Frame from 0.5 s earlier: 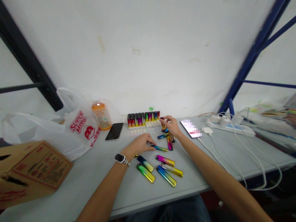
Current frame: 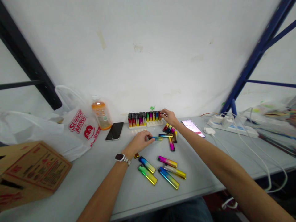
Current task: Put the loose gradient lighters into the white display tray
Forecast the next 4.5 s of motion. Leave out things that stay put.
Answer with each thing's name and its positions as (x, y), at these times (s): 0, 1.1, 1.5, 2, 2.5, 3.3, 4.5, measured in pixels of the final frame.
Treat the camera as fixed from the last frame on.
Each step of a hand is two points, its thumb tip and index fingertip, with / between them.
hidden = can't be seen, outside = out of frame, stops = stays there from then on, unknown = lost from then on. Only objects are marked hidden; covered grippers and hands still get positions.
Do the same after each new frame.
blue-yellow gradient lighter: (156, 138) (151, 134) (154, 134) (160, 131) (161, 130) (153, 125) (147, 118)
gold gradient lighter: (137, 156) hidden hidden hidden hidden hidden (142, 149)
left hand: (154, 139)/(152, 140) (154, 129)/(151, 130) (155, 128)/(152, 126) (154, 129)/(154, 130) (154, 131)/(155, 132) (152, 138)/(152, 139) (144, 142)/(139, 144)
right hand: (161, 115)/(160, 114) (159, 117)/(159, 113) (154, 122)/(151, 135) (160, 121)/(160, 133) (161, 121)/(160, 133) (152, 122)/(152, 121) (147, 117)/(146, 116)

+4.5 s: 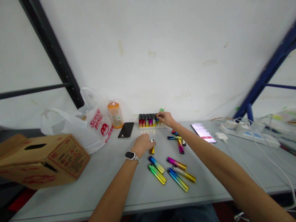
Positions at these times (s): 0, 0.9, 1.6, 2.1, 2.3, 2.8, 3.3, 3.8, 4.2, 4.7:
gold gradient lighter: (152, 148) (165, 135) (169, 132) (170, 131) (169, 130) (164, 119) (161, 119) hidden hidden hidden
dark blue-yellow gradient lighter: (156, 164) (156, 164) (156, 164) (156, 164) (156, 164) (156, 164) (156, 164) (161, 167) (163, 150) (161, 139)
green-yellow gradient lighter: (157, 175) (157, 175) (157, 175) (157, 175) (157, 175) (157, 175) (157, 175) (160, 176) (163, 154) (164, 145)
left hand: (154, 142)/(149, 144) (167, 131)/(165, 130) (165, 132)/(165, 130) (164, 133)/(165, 132) (161, 135)/(163, 133) (162, 136)/(162, 137) (162, 137)/(163, 138) (164, 143)/(164, 139) (162, 133)/(164, 129) (153, 121)/(156, 122)
right hand: (157, 118)/(156, 117) (167, 125)/(165, 139) (171, 124)/(169, 137) (171, 124)/(168, 133) (167, 125)/(166, 126) (163, 118)/(162, 115) (161, 118)/(159, 117) (162, 121)/(163, 112) (167, 130)/(165, 131) (161, 137)/(163, 137)

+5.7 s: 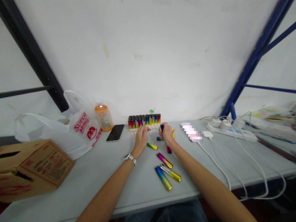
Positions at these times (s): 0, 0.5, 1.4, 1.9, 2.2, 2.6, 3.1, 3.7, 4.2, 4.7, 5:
dark blue-yellow gradient lighter: (162, 129) (161, 129) (153, 119) (152, 120) hidden hidden hidden hidden hidden hidden hidden
green-yellow gradient lighter: (152, 146) (152, 146) (150, 142) (145, 135) (150, 133) (156, 132) (158, 131) (159, 130) (158, 119) stops
left hand: (146, 127)/(150, 131) (150, 137)/(152, 136) (148, 146)/(146, 144) (148, 131)/(146, 131) (152, 130)/(150, 129) (154, 132)/(154, 128) (153, 131)/(154, 130) (152, 131)/(153, 131) (150, 134)/(151, 136) (151, 135)/(152, 137) (153, 135)/(153, 137)
right hand: (162, 121)/(162, 130) (161, 123)/(160, 131) (153, 119)/(152, 117) (152, 119)/(152, 117) (156, 120)/(151, 128) (156, 124)/(157, 134) (159, 123)/(158, 135) (160, 123)/(157, 130) (158, 118)/(156, 115) stops

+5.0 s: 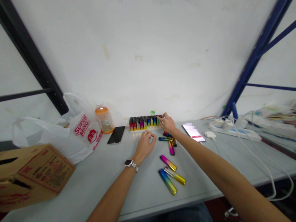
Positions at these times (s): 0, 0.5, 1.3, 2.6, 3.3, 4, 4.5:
pink-yellow gradient lighter: (168, 163) (175, 156) hidden hidden hidden (154, 144) (154, 143)
silver-gold gradient lighter: (175, 176) (180, 178) (158, 152) (158, 156) stops
blue-yellow gradient lighter: (167, 181) (171, 186) (152, 158) stops
blue-gold gradient lighter: (165, 139) (165, 139) (163, 139) (164, 134) (166, 136) (166, 134) (167, 126)
left hand: (155, 136)/(156, 139) (177, 152)/(174, 144) (158, 137)/(157, 136) (152, 135)/(154, 138) (155, 137)/(155, 140) (157, 145)/(156, 145) (157, 145)/(157, 144)
right hand: (159, 120)/(157, 116) (166, 122)/(165, 116) (163, 133)/(163, 132) (159, 133)/(160, 138) (161, 133)/(164, 140) (160, 133)/(162, 135) (164, 126)/(162, 122)

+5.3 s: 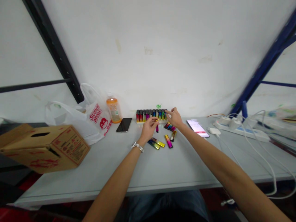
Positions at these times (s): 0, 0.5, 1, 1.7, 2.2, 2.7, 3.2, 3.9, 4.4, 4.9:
pink-yellow gradient lighter: (157, 126) (161, 123) (168, 125) (170, 125) (168, 125) (162, 120) (157, 117) (154, 116) hidden hidden
silver-gold gradient lighter: (159, 143) (159, 143) (159, 143) (159, 143) (159, 143) (159, 143) (158, 142) (158, 133) (161, 134) (162, 125)
left hand: (159, 121)/(158, 120) (154, 120)/(152, 124) (158, 123)/(157, 128) (160, 125)/(158, 130) (160, 127)/(159, 131) (159, 131)/(158, 134) (156, 142)/(157, 139) (153, 136)/(155, 136) (155, 135)/(156, 134) (152, 129)/(154, 130)
right hand: (166, 114)/(165, 110) (160, 121)/(160, 123) (165, 119)/(164, 125) (164, 122)/(166, 130) (163, 122)/(166, 127) unknown

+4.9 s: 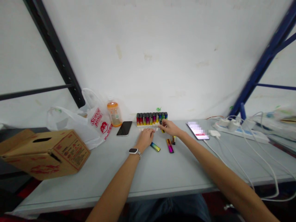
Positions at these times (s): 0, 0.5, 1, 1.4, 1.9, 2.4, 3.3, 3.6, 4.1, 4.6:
silver-gold gradient lighter: (162, 128) (169, 128) (169, 127) (168, 128) (168, 128) (162, 123) (157, 118) hidden hidden hidden
blue-yellow gradient lighter: (155, 147) (155, 147) (155, 147) (155, 147) (155, 147) (155, 143) (153, 132) (156, 129) (162, 128) (169, 128)
left hand: (152, 132)/(155, 133) (157, 130)/(157, 132) (157, 132)/(156, 134) (155, 138)/(150, 136) (157, 138)/(152, 136) (156, 140)/(153, 138) (156, 131)/(153, 129) (157, 127)/(155, 127) (156, 127)/(155, 128) (159, 131)/(159, 133)
right hand: (157, 127)/(161, 127) (169, 120)/(167, 130) (172, 119)/(168, 131) (168, 121)/(167, 131) (168, 121)/(165, 129) (161, 121)/(161, 119) (158, 119)/(156, 115) (158, 121)/(155, 123) unknown

